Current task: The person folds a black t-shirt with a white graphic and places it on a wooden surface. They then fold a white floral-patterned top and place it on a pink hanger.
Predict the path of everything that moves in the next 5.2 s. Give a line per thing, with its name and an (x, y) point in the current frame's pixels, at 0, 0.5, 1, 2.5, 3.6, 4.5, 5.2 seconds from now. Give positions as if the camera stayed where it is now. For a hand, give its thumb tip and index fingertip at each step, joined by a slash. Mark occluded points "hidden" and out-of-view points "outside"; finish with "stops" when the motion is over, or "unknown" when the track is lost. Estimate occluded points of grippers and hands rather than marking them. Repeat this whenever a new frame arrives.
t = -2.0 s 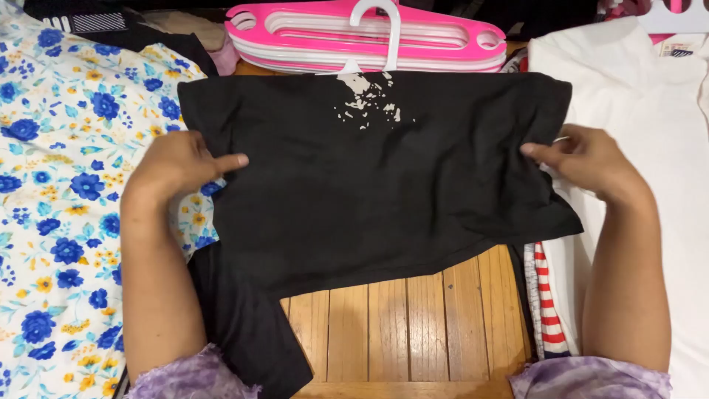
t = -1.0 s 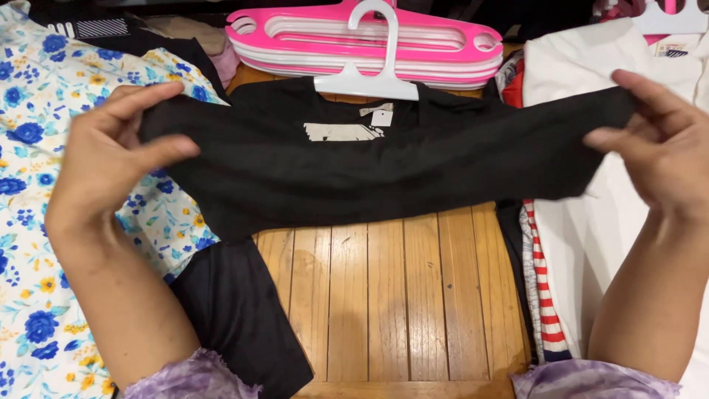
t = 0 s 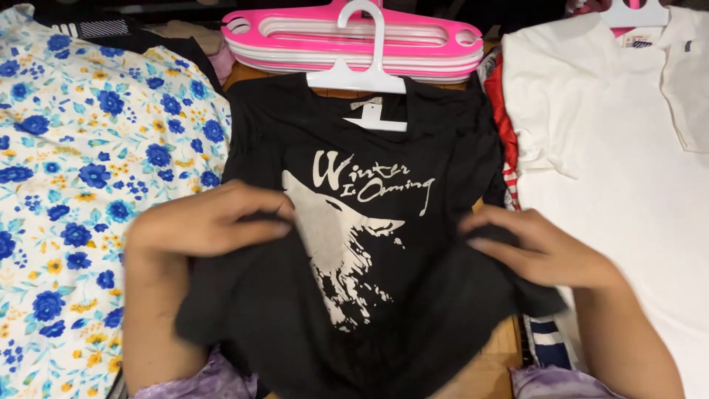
black t-shirt with white wolf graphic: (360, 238) (362, 213) (365, 208) (380, 196) (371, 217) (375, 222) (390, 223)
left hand: (286, 231)/(293, 236) (347, 181)/(339, 167) (473, 175)/(472, 132) (408, 84)/(409, 59) (421, 89)/(431, 81) (470, 108)/(476, 97) (540, 133)/(528, 106)
right hand: (477, 243)/(458, 235) (513, 166)/(510, 159) (488, 184)/(489, 176) (619, 88)/(631, 89) (485, 157)/(485, 131) (485, 126)/(486, 117) (591, 120)/(610, 100)

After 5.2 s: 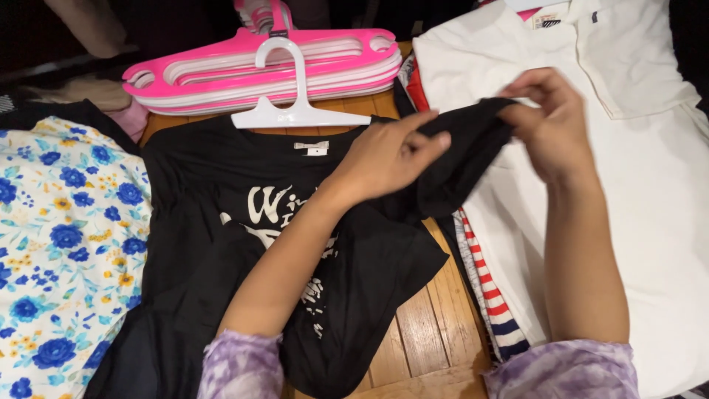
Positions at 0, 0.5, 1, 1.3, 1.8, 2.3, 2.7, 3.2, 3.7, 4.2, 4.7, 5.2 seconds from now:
black t-shirt with white wolf graphic: (327, 253) (325, 246) (314, 238) (310, 241) (322, 244) (315, 226) (316, 209) (437, 173) (599, 139) (514, 128) (536, 109) (537, 118)
white plastic hanger: (300, 112) (300, 112) (306, 112) (291, 112) (299, 117) (274, 78) (275, 61) (393, 23) outside outside outside outside
left hand: (447, 141)/(438, 110) (381, 127)/(379, 108) (303, 100)/(305, 97) (224, 120)/(204, 98) (231, 135)/(215, 120) (205, 116)/(194, 99) (212, 109)/(199, 90) (315, 84)/(304, 58) (495, 31)/(485, 12) (472, 10)/outside (536, 167)/(536, 139) (528, 157)/(518, 155)
right hand: (504, 112)/(516, 90) (566, 93)/(577, 81) (467, 152)/(472, 139) (466, 160)/(490, 150) (385, 208)/(369, 168) (389, 252)/(414, 216) (408, 211)/(409, 181) (590, 176)/(617, 129) unknown

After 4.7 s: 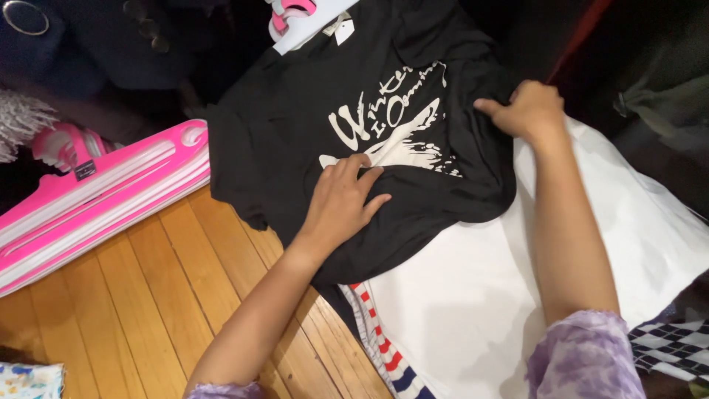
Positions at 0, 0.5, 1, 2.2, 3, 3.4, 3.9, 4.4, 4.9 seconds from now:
black t-shirt with white wolf graphic: (377, 133) (381, 142) (392, 160) (428, 200) (438, 222) (430, 231) (440, 211) (438, 202) (432, 193)
left hand: (389, 197)/(378, 169) (376, 192)/(369, 192) (433, 299)/(426, 269) (564, 356)/(526, 363) (470, 375)/(476, 358) outside (434, 263)/(435, 241) (414, 164)/(411, 142) (415, 119)/(407, 89)
right hand: (478, 102)/(510, 106) (529, 109)/(542, 104) (568, 156)/(599, 152) outside outside/(496, 386) outside (498, 320)/(496, 297) (442, 125)/(435, 103) (453, 75)/(435, 71)

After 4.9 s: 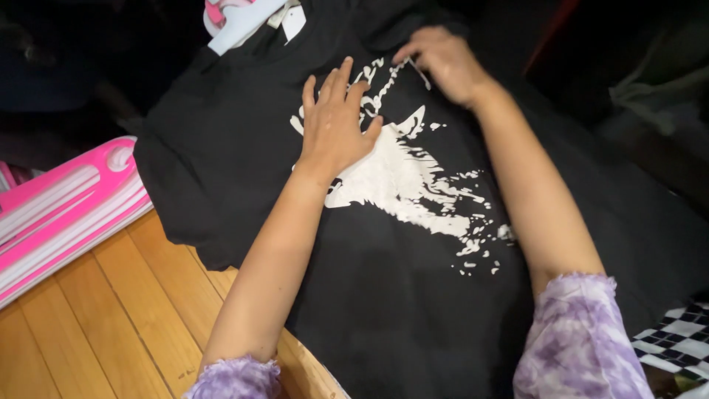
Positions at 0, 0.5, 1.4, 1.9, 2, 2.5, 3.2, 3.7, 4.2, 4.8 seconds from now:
black t-shirt with white wolf graphic: (404, 199) (393, 198) (377, 212) (370, 219) (357, 223) (330, 213) (313, 237) (281, 264) (346, 222) (321, 216)
left hand: (378, 118)/(366, 85) (374, 100)/(364, 71) (192, 166)/(154, 143) (144, 167)/(141, 172) (138, 174)/(129, 176) (163, 250)/(157, 252) (72, 243)/(79, 238) (4, 220)/(4, 196) (205, 175)/(192, 133) (204, 162)/(159, 129)
right hand: (417, 65)/(397, 62) (428, 13)/(426, 16) (283, 123)/(277, 80) (251, 103)/(254, 84) (224, 103)/(216, 89) (239, 55)/(226, 42) (167, 317)/(135, 289) (181, 258)/(153, 250) (251, 221)/(263, 188) (271, 68)/(274, 44)

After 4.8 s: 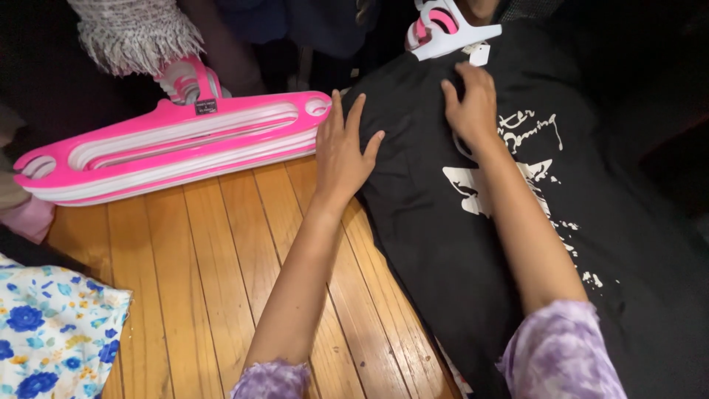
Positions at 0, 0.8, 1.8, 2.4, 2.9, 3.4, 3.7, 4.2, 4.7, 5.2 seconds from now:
black t-shirt with white wolf graphic: (487, 205) (420, 183) stops
white top with blue floral pattern: (55, 332) (55, 332) (55, 332) (55, 332) (55, 332) outside outside outside outside outside
left hand: (380, 134)/(362, 97) (433, 184)/(414, 145) (169, 283)/(136, 237) outside outside outside outside outside outside outside
right hand: (444, 84)/(453, 67) (430, 172)/(438, 146) (312, 309)/(320, 244) outside outside outside outside outside outside outside/(30, 306)

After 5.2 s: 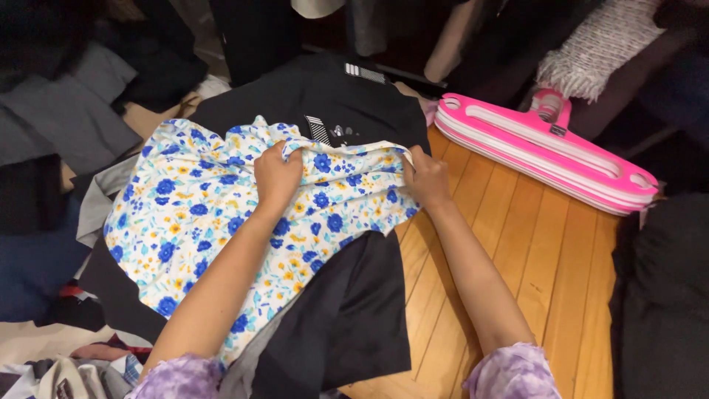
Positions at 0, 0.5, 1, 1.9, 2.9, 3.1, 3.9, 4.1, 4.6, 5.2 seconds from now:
white top with blue floral pattern: (244, 216) (276, 213) (388, 223) (398, 227) (420, 233) (430, 242) (467, 252) (476, 255) (499, 265) (494, 272)
left hand: (297, 149)/(293, 150) (380, 169)/(373, 172) (464, 203)/(454, 200) (499, 246)/(517, 250) (491, 221)/(483, 206) (491, 233)/(482, 205) (440, 175)/(440, 150) (442, 165)/(437, 151) (459, 171)/(464, 138) (457, 256)/(463, 241)
right hand: (403, 155)/(412, 162) (477, 186)/(488, 196) (583, 231)/(595, 240) (535, 244)/(545, 227) (609, 237)/(617, 233) (618, 236)/(622, 226) (594, 282)/(584, 280) (564, 264)/(560, 259) (551, 300)/(549, 303) (515, 305)/(508, 308)

